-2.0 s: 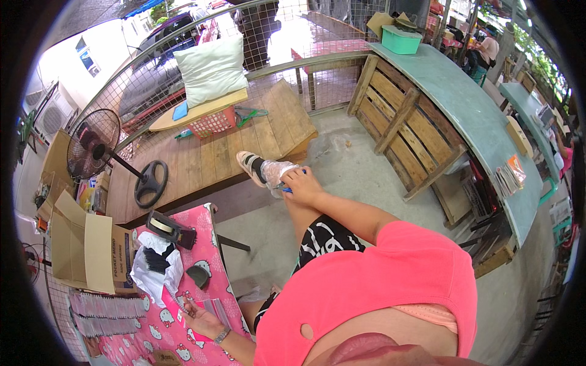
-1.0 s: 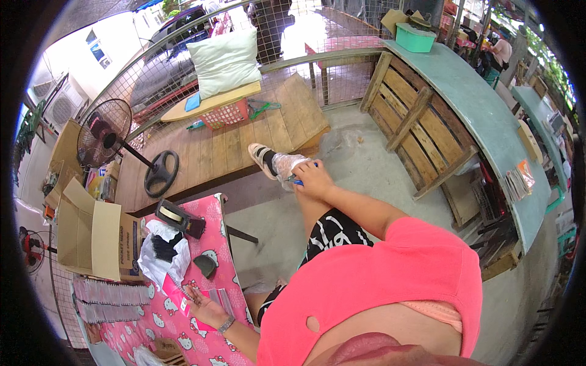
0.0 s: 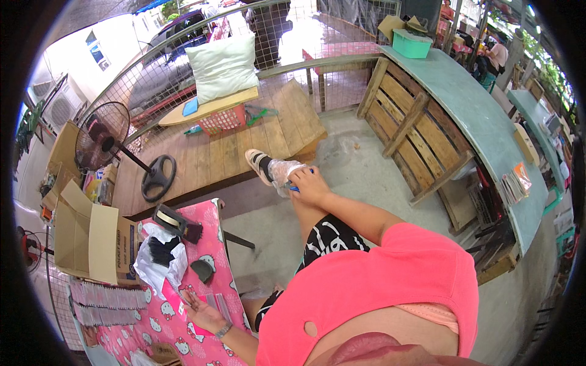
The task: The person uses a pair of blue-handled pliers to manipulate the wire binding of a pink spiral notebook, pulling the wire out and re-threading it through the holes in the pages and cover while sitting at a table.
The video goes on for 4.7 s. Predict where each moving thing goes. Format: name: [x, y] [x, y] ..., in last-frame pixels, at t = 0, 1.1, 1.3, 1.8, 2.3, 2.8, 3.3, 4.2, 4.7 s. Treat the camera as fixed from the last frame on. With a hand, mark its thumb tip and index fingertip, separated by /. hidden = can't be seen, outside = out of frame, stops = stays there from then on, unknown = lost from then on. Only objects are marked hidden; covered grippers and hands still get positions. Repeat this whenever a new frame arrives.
blue-handled pliers: [293, 187] [273, 212] [262, 221] [208, 292] [199, 294] [204, 289] [203, 290] [206, 288] [201, 289]
right hand: [293, 191]/[292, 179] [282, 216]/[273, 202] [273, 224]/[264, 211] [219, 292]/[202, 286] [212, 290]/[194, 287] [217, 286]/[204, 280] [215, 285]/[197, 282] [215, 292]/[211, 284] [211, 287]/[197, 282]

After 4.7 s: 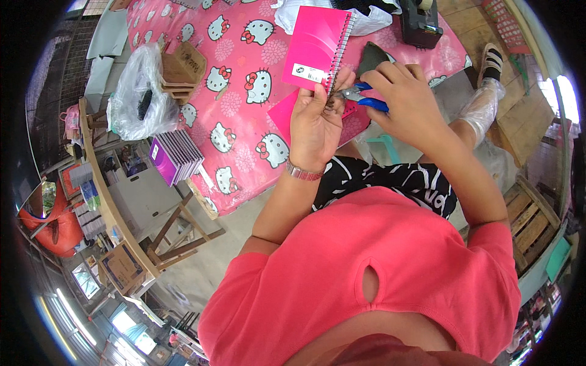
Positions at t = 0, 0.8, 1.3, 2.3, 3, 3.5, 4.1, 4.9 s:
blue-handled pliers: [363, 96] [350, 108] [344, 111] [414, 71] [414, 65] stops
pink spiral notebook: [318, 48] [295, 52] [104, 112] [229, 138] stops
pink spiral notebook: [284, 114] [284, 114] [284, 114] [284, 114] [284, 114] [314, 100] [305, 98] [304, 99]
left hand: [317, 81]/[327, 66] [295, 68]/[309, 53] [119, 114]/[126, 108] [183, 191]/[190, 173] [201, 163]/[200, 156] [328, 129]/[326, 111] [310, 111]/[299, 104] [319, 111]/[301, 106]
right hand: [368, 104]/[368, 81] [355, 119]/[353, 99] [351, 119]/[350, 99] [413, 80]/[411, 57] [383, 22]/[376, 13] outside [352, 94]/[337, 85] [352, 106]/[334, 94]

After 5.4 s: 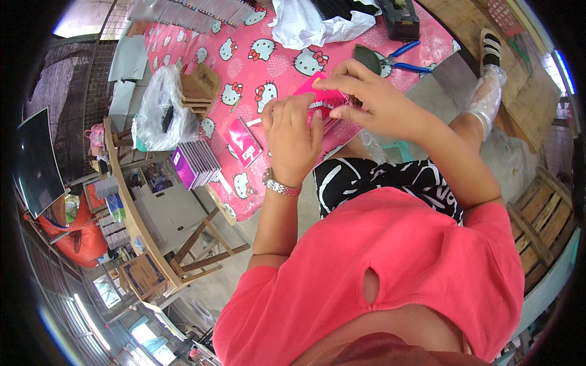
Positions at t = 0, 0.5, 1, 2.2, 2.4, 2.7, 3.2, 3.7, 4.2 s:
pink spiral notebook: [307, 101] [311, 99] [307, 104] [306, 113] [303, 113] [297, 109] [300, 109] [293, 91] [301, 85]
dark green rubber pad: [367, 59] [357, 64] [334, 60] [326, 89] [316, 87] [309, 90] [297, 94] [354, 63] [354, 63]
black spiral wire coil: [330, 104] [363, 96] [357, 113] [345, 108] [338, 108] [330, 104] [317, 103] [278, 84] [287, 82]
left hand: [317, 113]/[311, 100] [315, 116]/[308, 105] [313, 117]/[297, 106] [321, 114]/[296, 100] [316, 113]/[292, 100] [293, 111]/[274, 103] [293, 111]/[275, 101] [271, 111]/[261, 103] [278, 108]/[271, 101]
right hand: [335, 104]/[321, 91] [362, 81]/[355, 62] [352, 76]/[339, 65] [341, 96]/[315, 87] [338, 95]/[317, 86] [326, 95]/[301, 92] [317, 95]/[293, 92] [374, 75]/[374, 57] [399, 68]/[407, 63]

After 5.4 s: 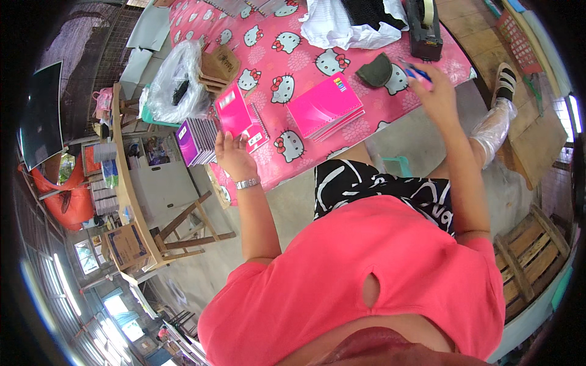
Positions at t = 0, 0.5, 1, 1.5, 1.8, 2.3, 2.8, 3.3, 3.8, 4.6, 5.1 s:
blue-handled pliers: [417, 72] [442, 77] [429, 75] [419, 74] [413, 86] [335, 146] [336, 147] [340, 148] [409, 83] stops
pink spiral notebook: [233, 112] [251, 128] [247, 133] [301, 111] [315, 106] [314, 105] [313, 105] [314, 105] [256, 135] [250, 127] [253, 136]
black spiral wire coil: [219, 117] [262, 122] [261, 123] [310, 118] [329, 111] [329, 112] [329, 112] [331, 112] [255, 118] [260, 121] [261, 125]
left hand: [230, 133]/[225, 131] [249, 145]/[240, 143] [233, 151]/[224, 146] [300, 84]/[317, 70] [307, 92]/[309, 82] [302, 138]/[316, 149] [308, 137]/[319, 146] [307, 137]/[315, 150] [230, 148]/[233, 156] [175, 93]/[166, 93] [247, 130]/[251, 112]
right hand: [408, 81]/[413, 66] [381, 37]/[383, 30] [360, 23]/[362, 19] [419, 77]/[425, 64] [403, 100]/[410, 80] [348, 143]/[343, 130] [349, 146]/[348, 137] [345, 155]/[348, 139] [399, 95]/[403, 76] [375, 38]/[377, 28] [356, 26]/[356, 23]

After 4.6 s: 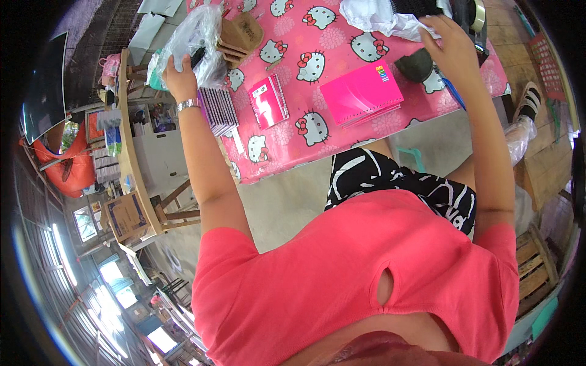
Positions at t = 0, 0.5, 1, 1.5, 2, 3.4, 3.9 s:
pink spiral notebook: [268, 102] [272, 111] [274, 120] [276, 120] [274, 119] [289, 114] [289, 114]
pink spiral notebook: [361, 92] [361, 92] [361, 92] [361, 92] [361, 92] [360, 79] [367, 83]
black spiral wire coil: [280, 96] [280, 101] [285, 117] [287, 116] [285, 114] hidden hidden
black spiral wire coil: hidden hidden hidden hidden hidden [407, 88] [391, 94]
left hand: [189, 59]/[179, 59] [265, 104]/[271, 86] [267, 123]/[256, 129] [269, 127]/[263, 116] [283, 146]/[273, 123] [373, 85]/[370, 75] [373, 97]/[379, 81]
right hand: [423, 32]/[426, 22] [397, 14]/[398, 10] [403, 2]/outside outside outside [409, 94]/[403, 79] [399, 102]/[392, 73]

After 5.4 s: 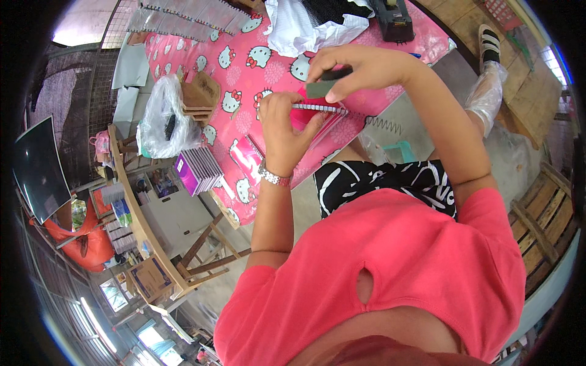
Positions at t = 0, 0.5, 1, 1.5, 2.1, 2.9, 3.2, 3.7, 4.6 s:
blue-handled pliers: [414, 55] [414, 55] [414, 55] [414, 55] [414, 55] [414, 55] [414, 55] [399, 60] [322, 99]
pink spiral notebook: [305, 109] [303, 102] [296, 106] [301, 101] [306, 108] [307, 109] [308, 95] [308, 93] [264, 110]
dark green rubber pad: [326, 83] [347, 72] [366, 63] [349, 78] [323, 86] [300, 97] [346, 67] stops
black spiral wire coil: [353, 114] [351, 96] [303, 102] [343, 86] [346, 111] [326, 109] [302, 90] [294, 90] [235, 118]
left hand: [317, 115]/[301, 98] [309, 108]/[294, 99] [300, 112]/[292, 102] [293, 113]/[279, 102] [302, 114]/[289, 105] [301, 113]/[286, 101] [284, 109]/[273, 101] [277, 116]/[271, 109] [246, 145]/[238, 143]
right hand: [333, 103]/[312, 90] [316, 86]/[320, 80] [311, 104]/[308, 93] [351, 84]/[354, 65] [338, 93]/[320, 86] [309, 97]/[297, 93] [342, 76]/[340, 59] [389, 77]/[394, 51] [337, 108]/[333, 82]

